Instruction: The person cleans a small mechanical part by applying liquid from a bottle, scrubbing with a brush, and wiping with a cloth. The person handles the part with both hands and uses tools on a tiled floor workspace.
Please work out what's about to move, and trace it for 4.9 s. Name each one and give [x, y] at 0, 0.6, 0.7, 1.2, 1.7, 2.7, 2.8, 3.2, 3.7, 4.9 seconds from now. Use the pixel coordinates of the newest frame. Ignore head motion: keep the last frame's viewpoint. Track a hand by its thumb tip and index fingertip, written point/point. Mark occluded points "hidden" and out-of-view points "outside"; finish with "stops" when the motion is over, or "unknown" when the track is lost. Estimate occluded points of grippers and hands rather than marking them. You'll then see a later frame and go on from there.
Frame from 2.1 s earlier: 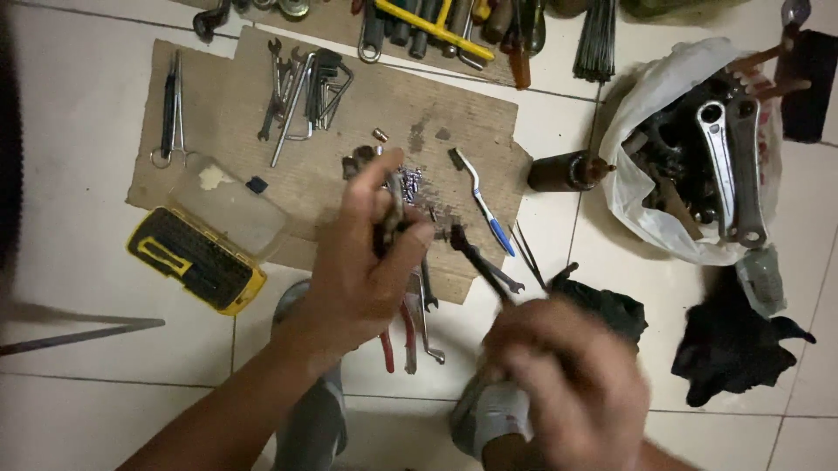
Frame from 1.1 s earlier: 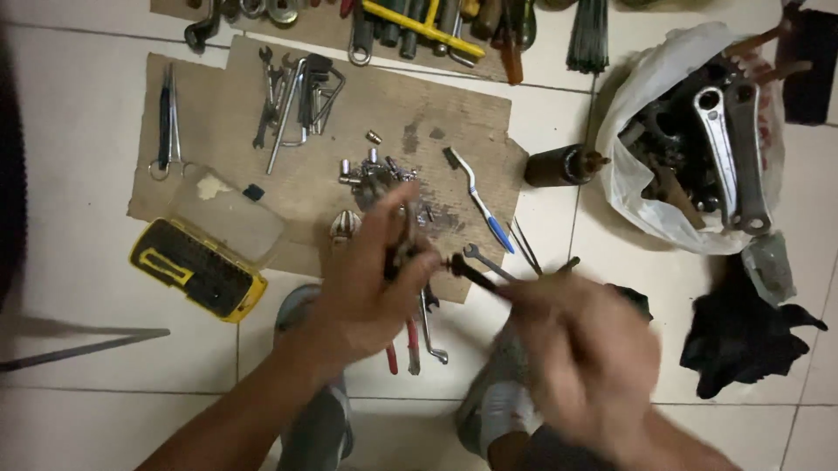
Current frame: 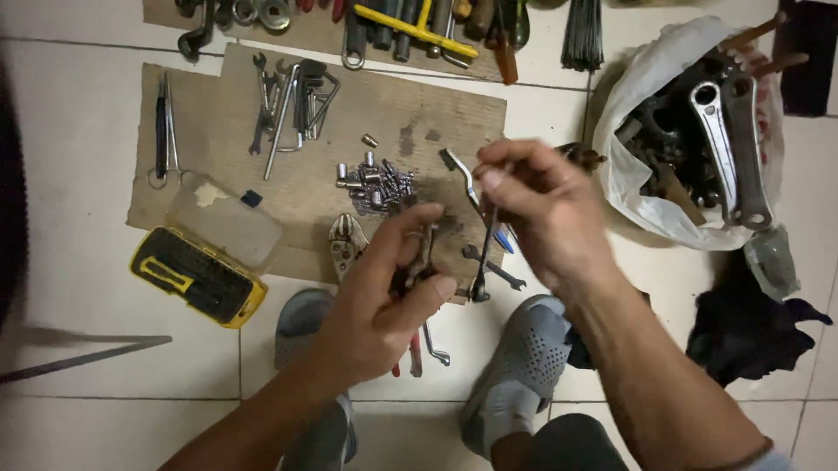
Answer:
metal bicycle brake caliper: [420, 262] [378, 235] [392, 249] [378, 225] [409, 264] [418, 263] [405, 248] [368, 225] [396, 241] [362, 230]
dark slim wrench: [487, 246] [454, 280] [472, 260] [448, 290] [480, 260] [483, 244] [467, 244] [440, 298] [455, 254] [437, 302]
left hand: [447, 280]/[442, 213] [409, 234]/[396, 180] [420, 257]/[413, 208] [411, 227]/[405, 176] [436, 277]/[440, 219] [446, 281]/[446, 215] [434, 269]/[437, 215] [401, 227]/[385, 173] [419, 259]/[421, 200] [395, 238]/[385, 181]
right hand: [485, 182]/[485, 161] [477, 351]/[470, 324] [511, 262]/[500, 234] [459, 297]/[453, 263] [518, 190]/[487, 196] [485, 152]/[476, 169] [459, 194]/[453, 200] [441, 399]/[449, 364] [455, 223]/[453, 223] [437, 405]/[449, 349]

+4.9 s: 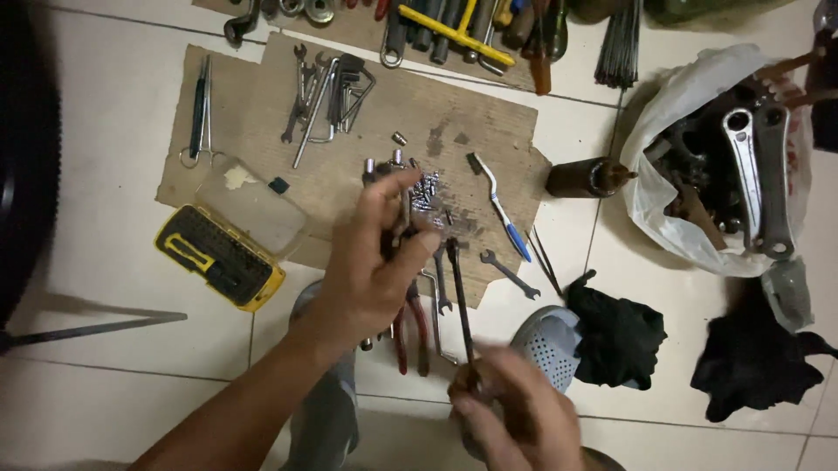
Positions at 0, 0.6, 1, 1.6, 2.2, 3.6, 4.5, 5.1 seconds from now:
metal bicycle brake caliper: [399, 226] [430, 256] [421, 230] [422, 251] [432, 271] [416, 246] [423, 251] [437, 266]
dark slim wrench: [462, 304] [474, 296] [462, 290] [492, 255] [480, 282] [483, 255] [490, 279] [484, 282]
left hand: [433, 237]/[424, 180] [460, 276]/[467, 218] [446, 244]/[446, 180] [448, 260]/[442, 221] [461, 279]/[469, 242] [431, 254]/[428, 219] [442, 255]/[435, 221] [446, 287]/[457, 248]
right hand: [456, 405]/[471, 350] [479, 288]/[453, 275] [462, 303]/[452, 321] [519, 247]/[512, 211] [491, 282]/[474, 278] [553, 245]/[531, 253] [545, 290]/[522, 289] [526, 253]/[523, 267]

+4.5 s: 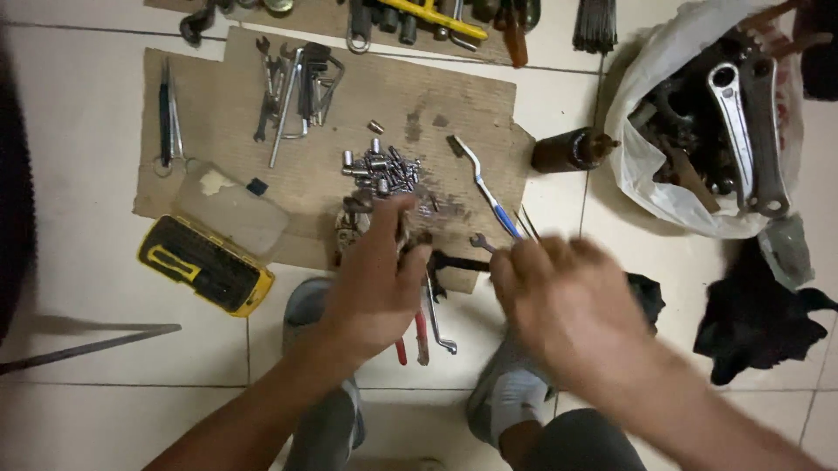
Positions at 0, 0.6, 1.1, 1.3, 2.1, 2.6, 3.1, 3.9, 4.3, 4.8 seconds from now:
metal bicycle brake caliper: [405, 242] [420, 256] [416, 253] [420, 268] [421, 263] [410, 242] [413, 230] [408, 236] [420, 260] [394, 222]
dark slim wrench: [474, 264] [470, 268] [463, 276] [478, 283] [482, 276] [456, 278] [477, 271] [465, 280] [476, 268] [467, 284]
left hand: [423, 244]/[415, 210] [430, 276]/[439, 236] [441, 262]/[453, 221] [442, 287]/[459, 249] [440, 276]/[445, 230] [439, 245]/[438, 209] [430, 234]/[420, 180] [423, 239]/[417, 195] [433, 284]/[443, 236] [424, 232]/[407, 188]
right hand: [531, 271]/[507, 272] [509, 235]/[509, 249] [465, 293]/[448, 274] [522, 234]/[518, 255] [515, 244]/[523, 259] [481, 325]/[440, 301] [514, 295]/[510, 307] [481, 312]/[485, 290] [481, 247]/[489, 255] [464, 321]/[464, 294]

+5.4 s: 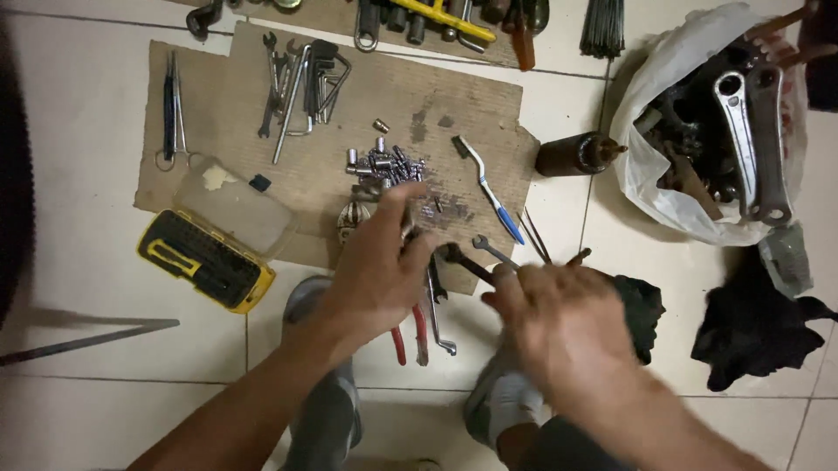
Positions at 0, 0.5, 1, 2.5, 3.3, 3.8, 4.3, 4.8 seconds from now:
metal bicycle brake caliper: [409, 233] [419, 247] [402, 233] [508, 230] [602, 284] [538, 244] [553, 259] [508, 250]
dark slim wrench: [482, 272] [485, 258] [491, 262] [528, 282] hidden hidden hidden hidden
black cloth with blue-grey patch: [626, 311] [626, 311] [626, 311] [625, 321] [699, 338] [687, 309] [650, 314] [668, 306]
left hand: [435, 234]/[423, 191] [444, 255]/[454, 223] [427, 237]/[424, 195] [534, 242]/[524, 171] [612, 318]/[627, 246] [567, 254]/[550, 187] [576, 286]/[569, 202] [540, 260]/[512, 183]
right hand: [506, 288]/[506, 293] [495, 234]/[489, 228] [535, 256]/[515, 244] [628, 330]/[637, 309] [620, 312]/[600, 283] [659, 335]/[662, 314] [605, 302]/[597, 304] [635, 297]/[635, 248]

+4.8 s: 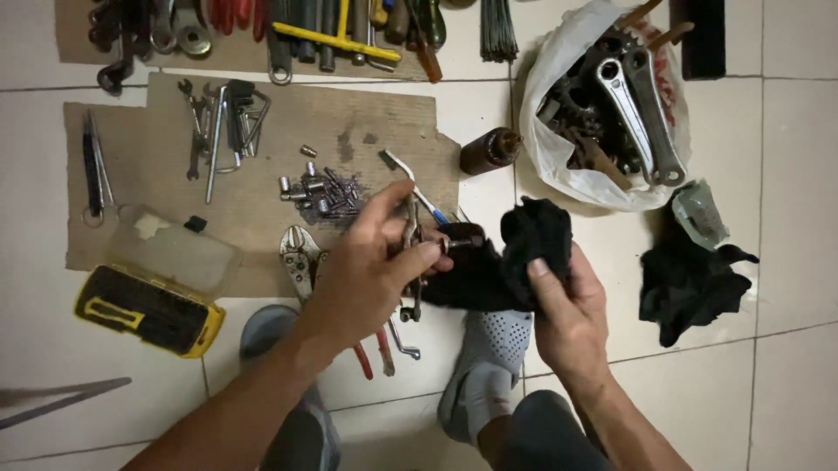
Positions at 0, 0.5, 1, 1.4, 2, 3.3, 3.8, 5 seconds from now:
metal bicycle brake caliper: [412, 243] [426, 245] [441, 259] [386, 225] [412, 238] [427, 248] stops
black cloth with blue-grey patch: [511, 262] [477, 296] [474, 271] [476, 260] [456, 306] [527, 259] [481, 281] [479, 287]
left hand: [435, 246]/[410, 182] [447, 258]/[435, 182] [452, 289]/[454, 207] [396, 221]/[347, 164] [437, 254]/[408, 190] [394, 242]/[400, 267] [393, 240]/[398, 274] [395, 246]/[401, 276]
right hand: [534, 266]/[531, 223] [514, 247]/[495, 243] [483, 278]/[490, 282] [513, 284]/[493, 258] [465, 278]/[458, 271] [572, 195]/[532, 212] [543, 253]/[500, 253] [468, 318]/[484, 296]

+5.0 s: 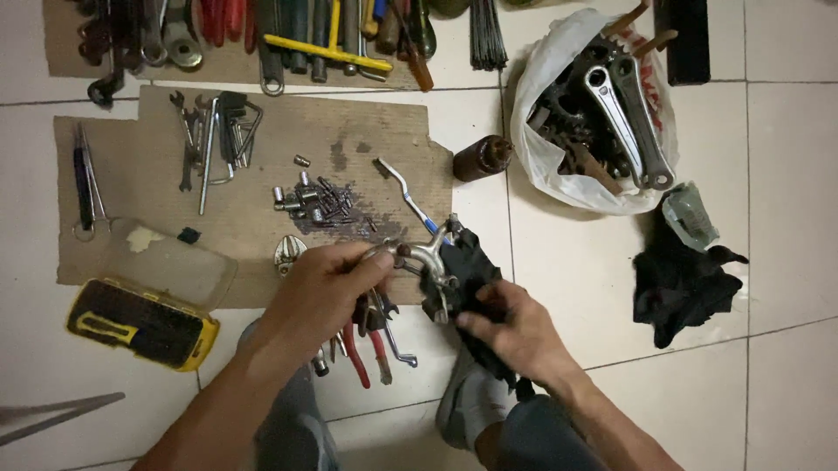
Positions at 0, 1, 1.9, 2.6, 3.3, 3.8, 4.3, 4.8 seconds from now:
metal bicycle brake caliper: [419, 258] [420, 254] [432, 304] [437, 306] [434, 298] [435, 301] [438, 288] [436, 266]
black cloth with blue-grey patch: [471, 294] [465, 281] [459, 310] [466, 316] [462, 315] [466, 313] [454, 310] [469, 297]
left hand: [387, 256]/[394, 285] [381, 260]/[381, 280] [417, 297]/[415, 326] [424, 301]/[417, 331] [418, 294]/[419, 322] [416, 297]/[418, 329] [419, 281]/[415, 319] [412, 284]/[425, 318]
right hand: [461, 325]/[477, 303] [502, 295]/[487, 294] [462, 306]/[459, 265] [463, 297]/[459, 264] [464, 280]/[460, 279] [464, 290]/[458, 260] [470, 294]/[455, 275] [490, 273]/[476, 242]

